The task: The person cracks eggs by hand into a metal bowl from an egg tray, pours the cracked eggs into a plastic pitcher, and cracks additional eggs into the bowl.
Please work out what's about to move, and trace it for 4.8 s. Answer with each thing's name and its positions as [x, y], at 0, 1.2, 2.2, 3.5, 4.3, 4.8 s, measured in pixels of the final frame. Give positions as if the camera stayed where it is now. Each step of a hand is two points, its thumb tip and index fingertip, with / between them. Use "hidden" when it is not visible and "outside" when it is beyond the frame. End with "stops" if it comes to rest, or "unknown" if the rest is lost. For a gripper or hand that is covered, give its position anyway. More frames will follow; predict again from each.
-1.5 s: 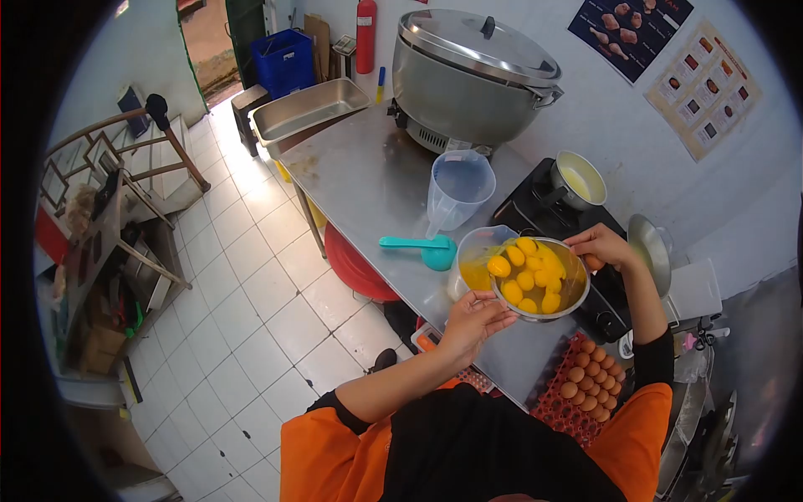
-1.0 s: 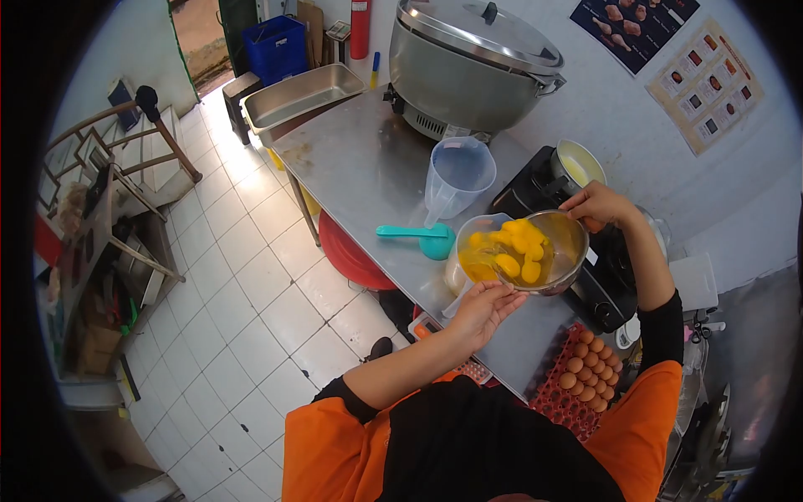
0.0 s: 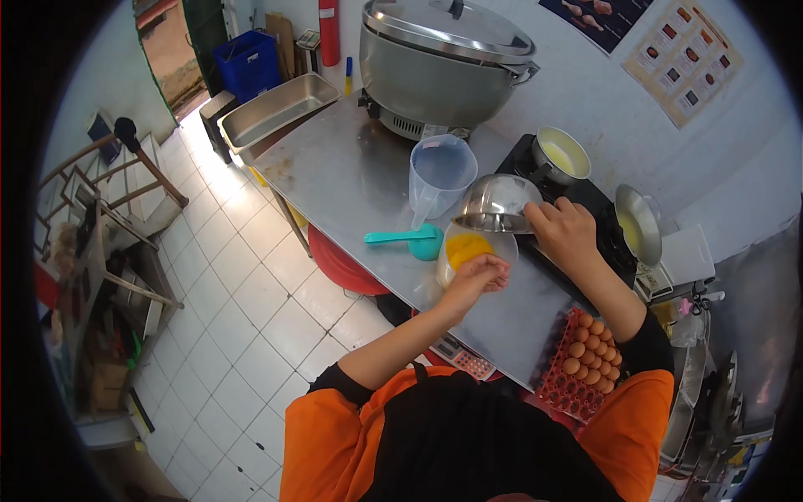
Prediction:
metal mixing bowl: [498, 206] [522, 323] stops
brown egg: hidden [540, 357] [561, 427] [555, 329] [547, 317] [584, 347]
brown egg: [571, 365] [571, 365] [583, 351] [533, 319] [528, 306] [528, 311]
left hand: [499, 266]/[507, 267] [490, 300]/[493, 283] [568, 377]/[582, 364] [541, 330]/[546, 317] [534, 315]/[542, 305] [538, 318]/[540, 303]
right hand: [539, 219]/[536, 214] [544, 339]/[549, 338] [578, 428]/[573, 416] [547, 334]/[562, 315] [547, 338]/[557, 309] [576, 347]/[589, 338]

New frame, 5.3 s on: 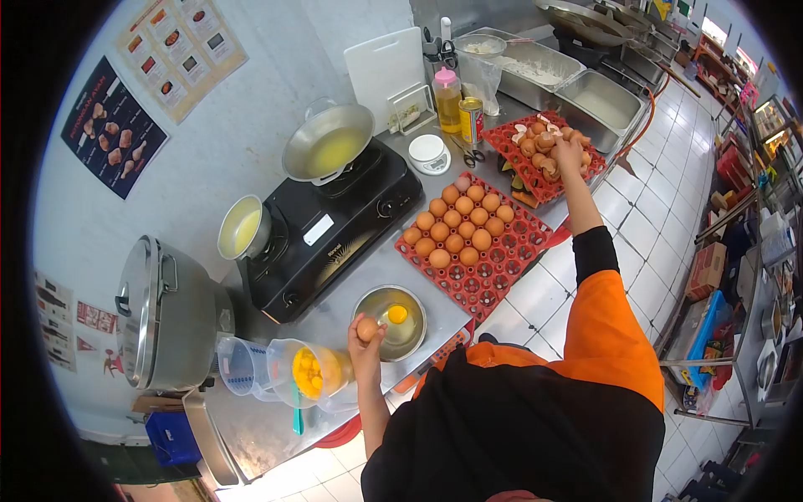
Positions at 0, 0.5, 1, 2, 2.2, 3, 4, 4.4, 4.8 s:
brown egg: [366, 329] [366, 329] [379, 326] [370, 323] [368, 325] [371, 325] [347, 337] [365, 338] [367, 329]
brown egg: [439, 259] [439, 259] [437, 256] [384, 307] [384, 302] [384, 300] [362, 320] [414, 279] [556, 132]
left hand: [382, 331]/[363, 315] [380, 331]/[362, 317] [394, 329]/[374, 311] [373, 327]/[365, 308] [371, 330]/[361, 309] [380, 333]/[367, 312] [361, 332]/[352, 316] [377, 331]/[364, 317] [377, 332]/[364, 311]
right hand: [559, 136]/[577, 131] [524, 179]/[525, 167] [434, 267]/[433, 250] [385, 313]/[371, 297] [386, 313]/[372, 294] [381, 306]/[372, 288] [384, 317]/[352, 308] [405, 285]/[405, 271] [566, 126]/[560, 126]

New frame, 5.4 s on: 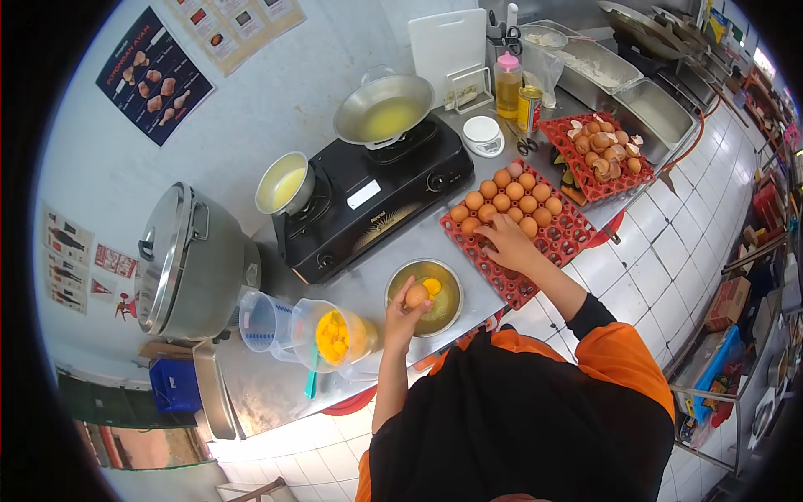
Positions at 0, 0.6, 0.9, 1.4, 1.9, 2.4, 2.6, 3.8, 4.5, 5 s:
brown egg: [470, 226] [455, 237] [410, 292] hidden hidden hidden hidden hidden hidden hidden
left hand: [430, 304]/[413, 278] [430, 302]/[414, 279] [428, 305]/[413, 282] [413, 299]/[401, 276] [416, 305]/[391, 274] [413, 304]/[395, 269] [406, 307]/[398, 270] [419, 310]/[393, 280] [431, 304]/[413, 280] [437, 292]/[416, 268]
right hand: [486, 251]/[478, 229] [448, 244]/[446, 214] [419, 309]/[402, 290] [415, 298]/[404, 280] [419, 306]/[403, 283] [423, 299]/[405, 279] [427, 290]/[404, 278] [559, 180]/[565, 161] [454, 216]/[457, 209] [454, 215]/[460, 203]

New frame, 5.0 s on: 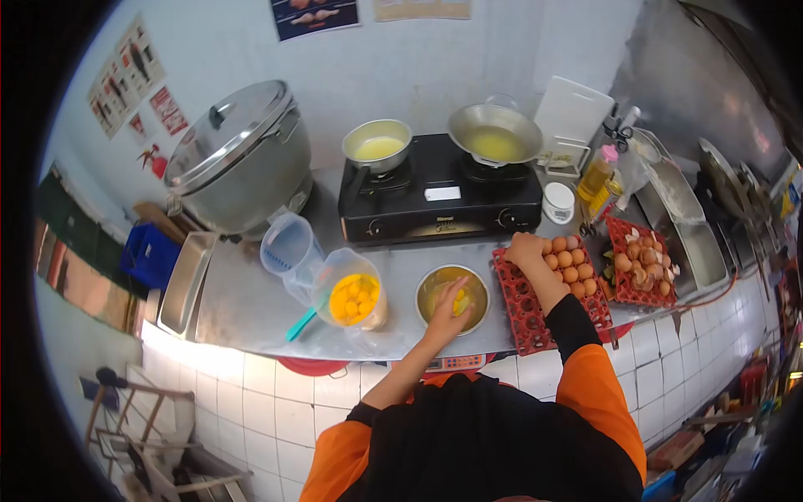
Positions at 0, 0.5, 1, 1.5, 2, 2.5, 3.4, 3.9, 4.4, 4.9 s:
brown egg: hidden hidden hidden hidden hidden [486, 293] [471, 284] [458, 290] [451, 288] [458, 277]
brown egg: hidden hidden hidden hidden [500, 257] [455, 293] [443, 295] [437, 299] [432, 297] [433, 288]
left hand: [472, 307]/[467, 278] [471, 305]/[467, 280] [455, 309]/[454, 288] [470, 307]/[470, 287] [470, 308]/[466, 280] [463, 304]/[456, 282] [456, 299]/[448, 279] [454, 302]/[451, 281] [446, 299]/[444, 279] [447, 292]/[447, 268]
right hand: [510, 253]/[519, 246] [511, 250]/[517, 242] [510, 256]/[514, 238] [512, 257]/[510, 245] [505, 267]/[496, 252] [491, 273]/[479, 272] [467, 294]/[466, 270] [458, 303]/[449, 276] [460, 305]/[443, 270] [463, 291]/[445, 273]

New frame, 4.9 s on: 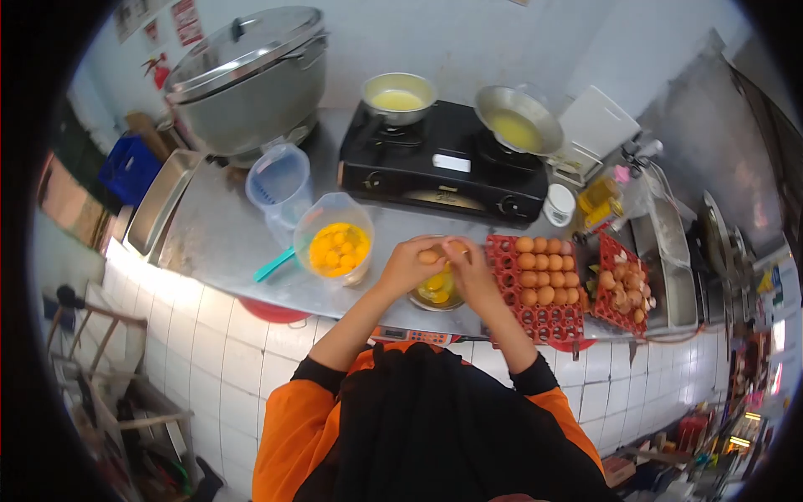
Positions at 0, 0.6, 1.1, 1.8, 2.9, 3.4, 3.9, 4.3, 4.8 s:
brown egg: [457, 251] [641, 274] hidden hidden hidden hidden hidden hidden hidden
brown egg: [428, 256] [435, 270] [435, 272] [442, 273] [446, 266] [462, 250] [611, 262] hidden hidden
brown egg: [572, 295] [572, 295] [579, 292] [532, 258] [469, 274] [478, 276] [598, 275] hidden hidden
left hand: [442, 264]/[447, 239] [446, 279]/[445, 259] [444, 286]/[443, 260] [449, 287]/[451, 261] [445, 279]/[467, 244] [457, 266]/[475, 227] [450, 278]/[456, 251] [447, 288]/[457, 272] [452, 292]/[462, 282]
right hand: [456, 267]/[445, 244] [657, 273]/[659, 276] [569, 292]/[580, 294] [550, 258]/[538, 239] [453, 277]/[454, 254] [460, 271]/[469, 244] [615, 267]/[605, 261] [583, 267]/[580, 269] [571, 277]/[579, 280]

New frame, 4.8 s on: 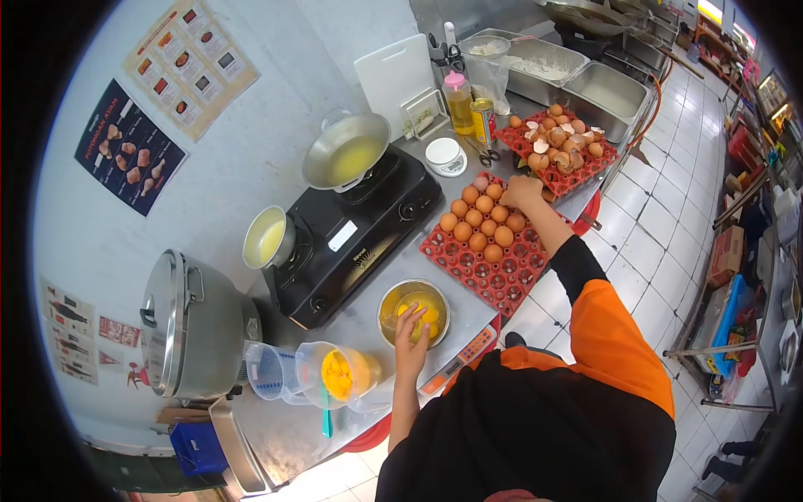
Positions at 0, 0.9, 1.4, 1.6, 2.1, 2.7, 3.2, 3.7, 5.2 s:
brown egg: hidden hidden [415, 291] [412, 303] [409, 311] [403, 312] [386, 311] [453, 243] hidden
brown egg: [516, 201] [447, 273] [402, 318] [396, 324] [397, 326] [392, 327] [380, 328] [393, 331] [408, 317]
brown egg: [494, 191] [494, 191] [494, 191] [494, 191] [494, 191] [494, 191] [494, 191] [494, 191] [404, 297]
left hand: [425, 325]/[424, 312] [424, 324]/[408, 307] [410, 318]/[400, 304] [408, 313]/[400, 301] [409, 320]/[399, 305] [405, 320]/[394, 309] [390, 320]/[382, 309] [399, 318]/[394, 308] [423, 317]/[406, 303]
right hand: [504, 201]/[515, 193] [411, 327]/[399, 314] [417, 301]/[405, 284] [413, 313]/[400, 298] [414, 322]/[392, 301] [410, 322]/[387, 303] [409, 311]/[375, 312] [445, 259]/[444, 237] [410, 304]/[400, 291]

